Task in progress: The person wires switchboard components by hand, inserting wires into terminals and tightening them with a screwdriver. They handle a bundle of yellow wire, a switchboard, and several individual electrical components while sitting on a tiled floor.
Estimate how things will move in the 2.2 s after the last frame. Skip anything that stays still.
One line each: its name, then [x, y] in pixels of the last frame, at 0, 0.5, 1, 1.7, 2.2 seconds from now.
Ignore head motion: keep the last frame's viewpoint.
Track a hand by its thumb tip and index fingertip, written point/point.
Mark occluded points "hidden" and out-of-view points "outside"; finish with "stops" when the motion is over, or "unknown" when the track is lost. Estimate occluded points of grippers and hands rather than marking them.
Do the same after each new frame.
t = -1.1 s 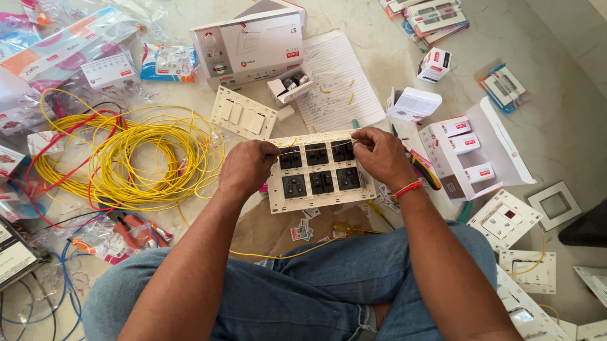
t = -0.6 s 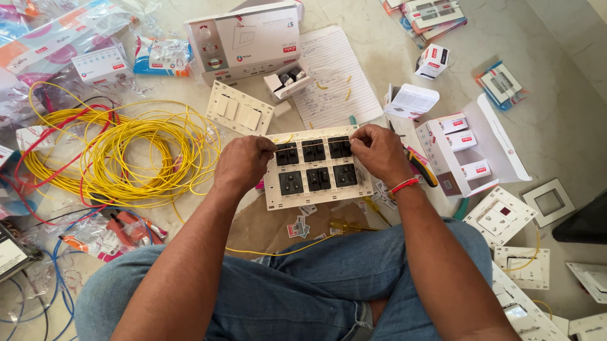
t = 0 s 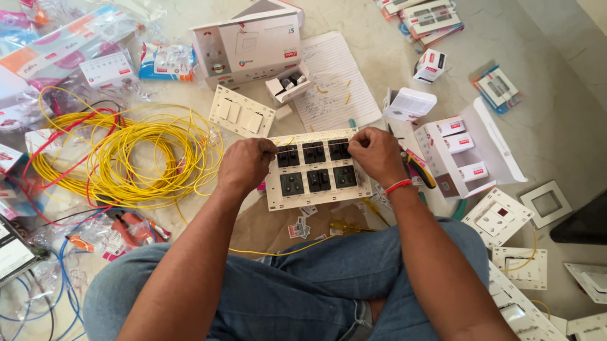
yellow wire with stripped copper end: [294, 144] [323, 165] [328, 145] [333, 151] [281, 142]
left hand: [271, 154]/[276, 150] [304, 177]/[311, 170] [325, 150]/[326, 152] [326, 158]/[328, 158] [272, 144]/[273, 140]
right hand: [353, 142]/[355, 142] [377, 119]/[381, 121] [357, 142]/[350, 138] [357, 133]/[353, 137] [383, 184]/[386, 181]

